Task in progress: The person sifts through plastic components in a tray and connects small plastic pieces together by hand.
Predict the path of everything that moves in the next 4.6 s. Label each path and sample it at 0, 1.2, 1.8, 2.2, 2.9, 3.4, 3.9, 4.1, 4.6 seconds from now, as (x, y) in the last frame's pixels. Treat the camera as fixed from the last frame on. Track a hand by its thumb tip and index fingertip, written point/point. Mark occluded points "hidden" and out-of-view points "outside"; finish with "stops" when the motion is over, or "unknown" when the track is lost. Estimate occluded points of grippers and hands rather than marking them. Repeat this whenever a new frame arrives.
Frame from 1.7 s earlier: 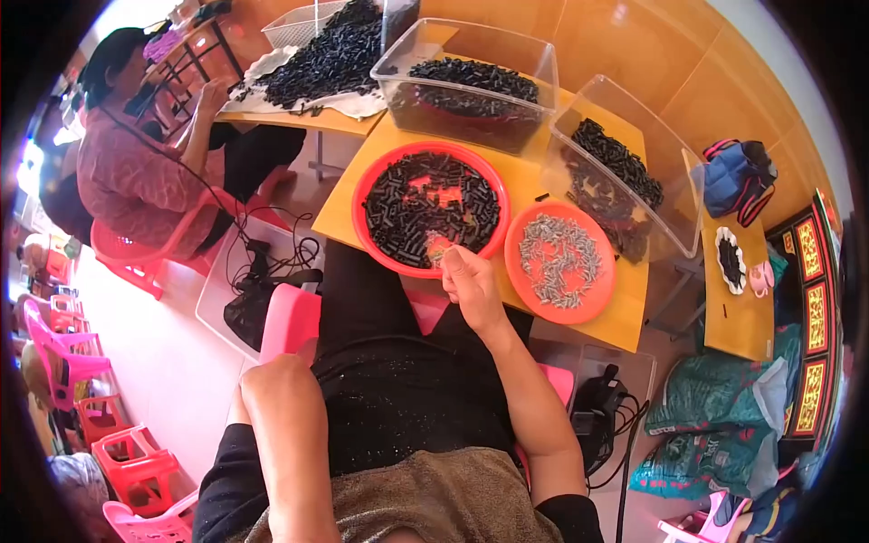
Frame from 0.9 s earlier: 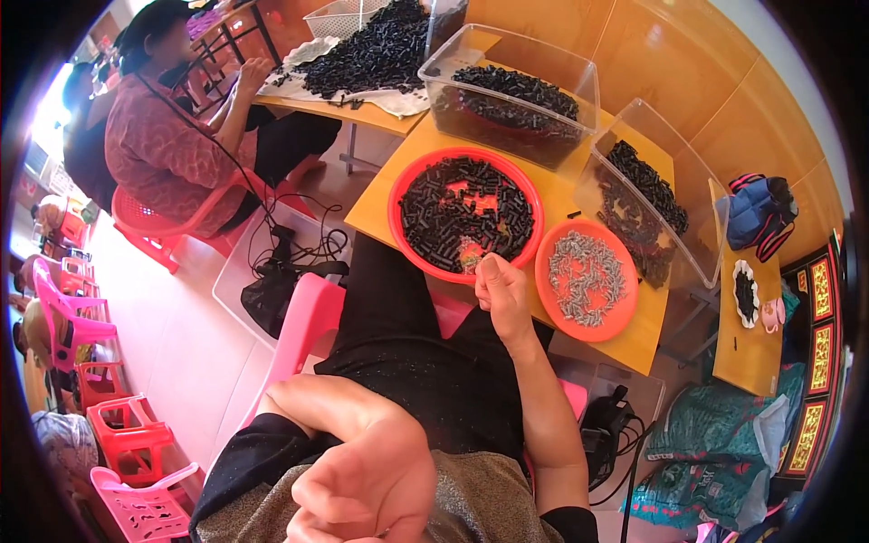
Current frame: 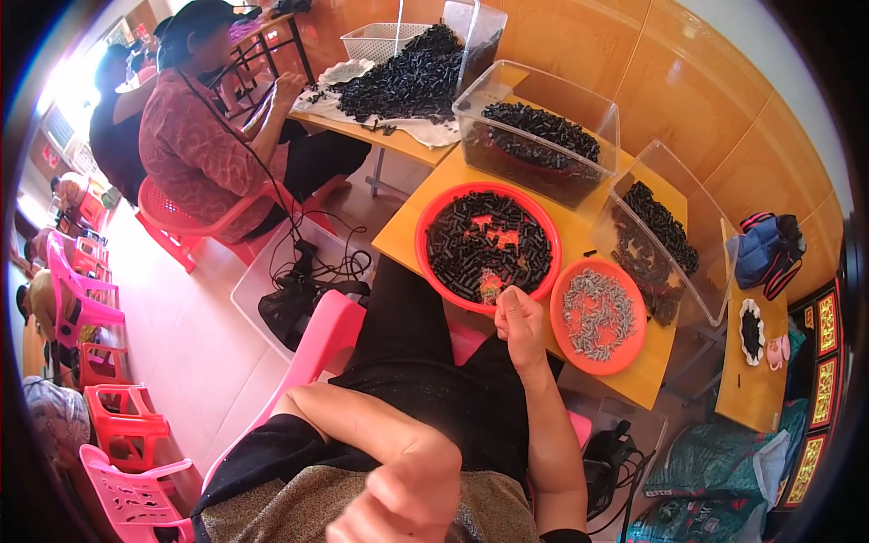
left hand: outside outside outside outside outside (502, 238)/(501, 230) (488, 230)/(491, 225) (490, 260)/(493, 254) (499, 286)/(490, 285)
right hand: (514, 301)/(509, 327) (511, 299)/(509, 326) (509, 301)/(508, 328) (512, 299)/(511, 327) (505, 299)/(504, 326) (505, 302)/(502, 326) (516, 298)/(508, 320) (553, 286)/(542, 313) unknown

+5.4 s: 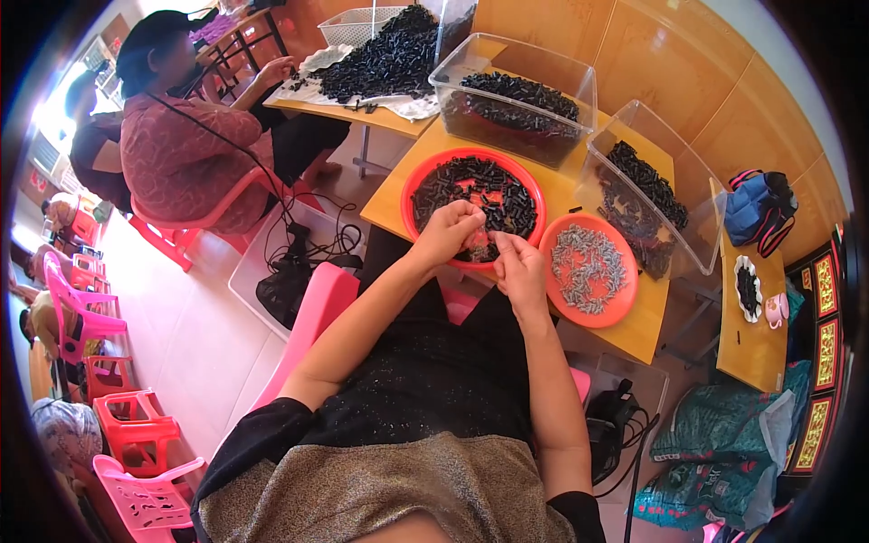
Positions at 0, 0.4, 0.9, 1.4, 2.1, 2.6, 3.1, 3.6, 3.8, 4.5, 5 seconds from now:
left hand: (487, 227)/(484, 232) (491, 228)/(490, 234) (492, 235)/(492, 238) (489, 235)/(487, 239) (491, 242)/(486, 243) (494, 246)/(489, 240) (492, 247)/(486, 241) (492, 250)/(488, 245) (490, 252)/(488, 245) (495, 252)/(488, 248) (490, 241)/(479, 242)

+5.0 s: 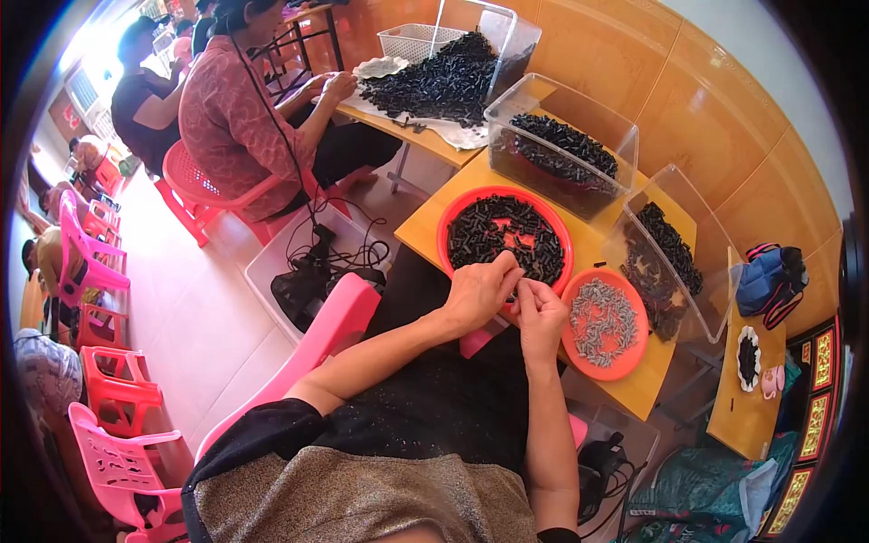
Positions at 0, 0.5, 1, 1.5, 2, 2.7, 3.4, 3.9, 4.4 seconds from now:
small black plastic tube: hidden hidden hidden (514, 265) (516, 270) (518, 285) (516, 284) (515, 288) (506, 281)
left hand: (522, 284)/(510, 282) (515, 273)/(504, 278) (505, 276)/(517, 266) (508, 265)/(520, 272) (508, 275)/(518, 272) (517, 288)/(521, 289) (513, 286)/(516, 278) (508, 287)/(514, 290) (498, 280)/(505, 282)
right hand: (524, 292)/(518, 291) (534, 291)/(528, 292) (550, 291)/(540, 306) (544, 293)/(537, 302) (539, 293)/(532, 302) (525, 297)/(519, 308) (513, 299)/(516, 289) (515, 302)/(520, 287) (530, 238)/(531, 235)

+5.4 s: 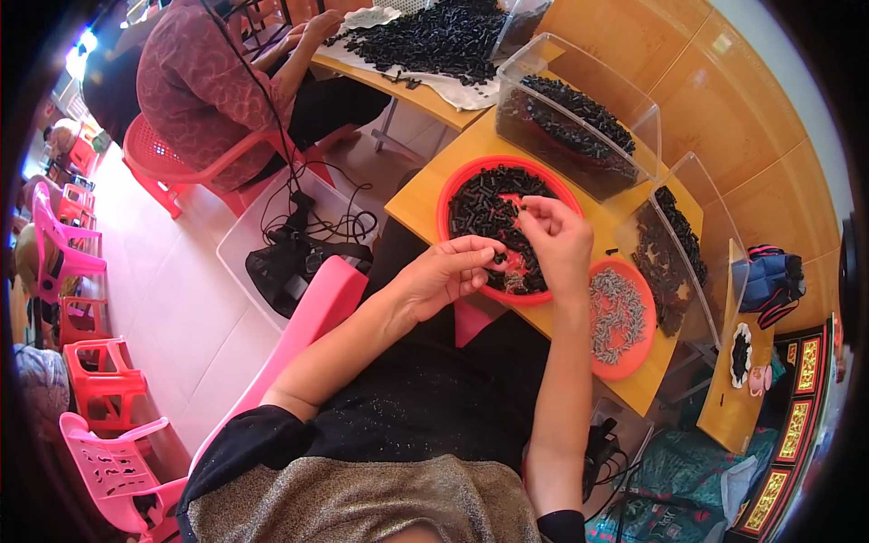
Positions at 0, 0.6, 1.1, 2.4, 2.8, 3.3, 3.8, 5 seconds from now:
small black plastic tube: (498, 258) (499, 267) (504, 272) (509, 281) (507, 280) (503, 292) stops
left hand: (490, 261)/(502, 260) (491, 265)/(505, 262) (493, 274)/(507, 266) (505, 286)/(514, 275) (504, 285)/(512, 277) (504, 292)/(508, 264) (503, 286)/(511, 280) (508, 300)/(502, 314)
right hand: (526, 228)/(527, 217) (498, 296)/(512, 286) (497, 298)/(514, 297) (512, 308)/(516, 304) (510, 316)/(512, 299) (493, 320)/(514, 290) (495, 322)/(517, 294) (503, 314)/(514, 289)

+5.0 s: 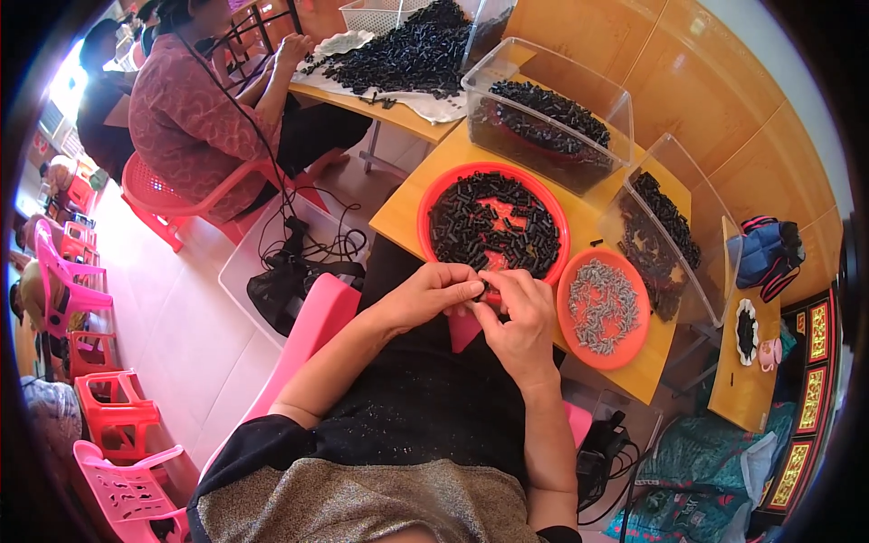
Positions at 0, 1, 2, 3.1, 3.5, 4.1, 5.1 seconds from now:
left hand: (484, 297)/(482, 312) (479, 316)/(479, 319) (499, 322)/(490, 321) (470, 271)/(483, 279) (489, 297)/(493, 301) (478, 273)/(479, 267) (451, 346)/(455, 338)
right hand: (482, 312)/(489, 286) (469, 325)/(494, 318) (448, 326)/(473, 320) (550, 265)/(527, 279) (546, 262)/(518, 267) (594, 279)/(571, 278) (589, 285)/(567, 289)

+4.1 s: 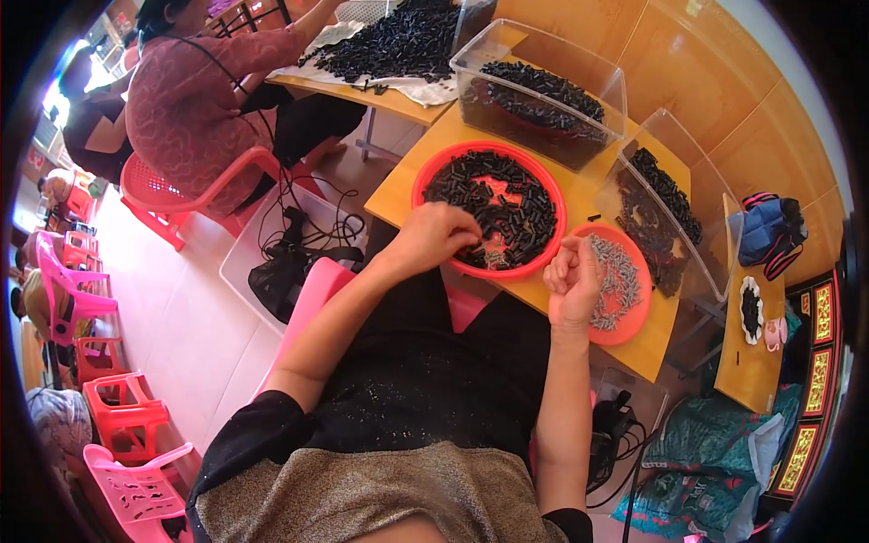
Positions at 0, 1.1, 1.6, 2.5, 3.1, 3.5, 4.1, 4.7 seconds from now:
left hand: (474, 249)/(474, 244) (449, 325)/(453, 316) (437, 325)/(451, 313) (270, 361)/(267, 358) (296, 396)/(292, 395) (283, 402)/(278, 401) stops
right hand: (590, 251)/(567, 251) (585, 257)/(563, 262) (594, 258)/(569, 265) (564, 266)/(546, 272) (565, 266)/(546, 273) (599, 266)/(571, 273) (587, 263)/(564, 270) (589, 259)/(565, 267)

